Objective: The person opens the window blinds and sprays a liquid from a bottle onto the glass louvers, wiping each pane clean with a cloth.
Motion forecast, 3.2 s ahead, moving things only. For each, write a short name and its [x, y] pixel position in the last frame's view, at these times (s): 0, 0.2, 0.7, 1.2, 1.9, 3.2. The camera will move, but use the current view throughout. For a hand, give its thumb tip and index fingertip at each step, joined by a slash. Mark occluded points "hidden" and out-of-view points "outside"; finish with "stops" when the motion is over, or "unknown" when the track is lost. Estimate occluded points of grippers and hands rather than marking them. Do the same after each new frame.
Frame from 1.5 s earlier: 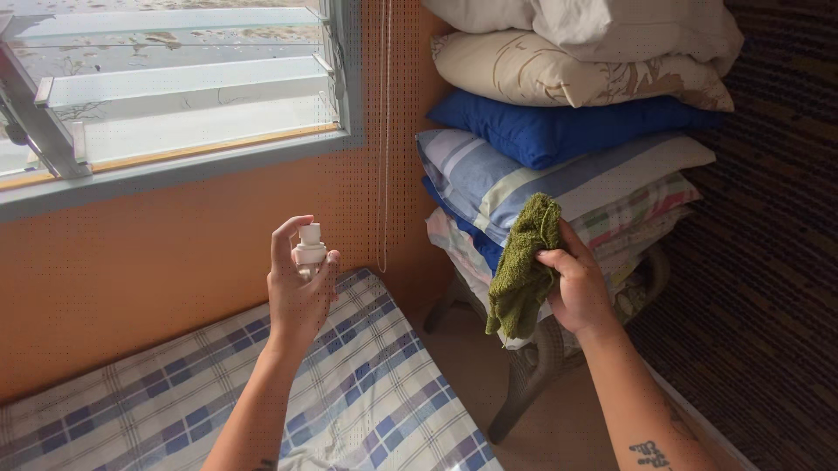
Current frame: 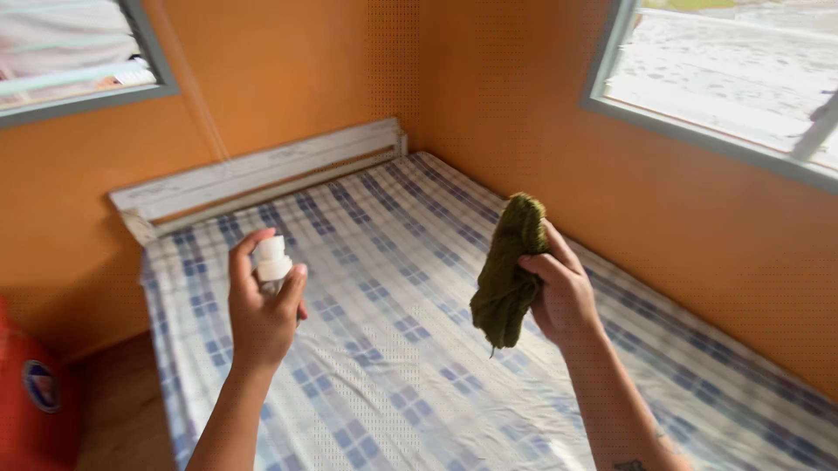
small spray bottle with white cap: [272, 268] [126, 286] outside outside outside outside
olive green cloth: [508, 271] [388, 266] [180, 313] outside outside outside
left hand: [305, 266]/[276, 234] [168, 283]/[129, 251] outside outside outside outside
right hand: [527, 259]/[517, 209] [405, 253]/[399, 206] [192, 290]/[169, 244] outside outside outside

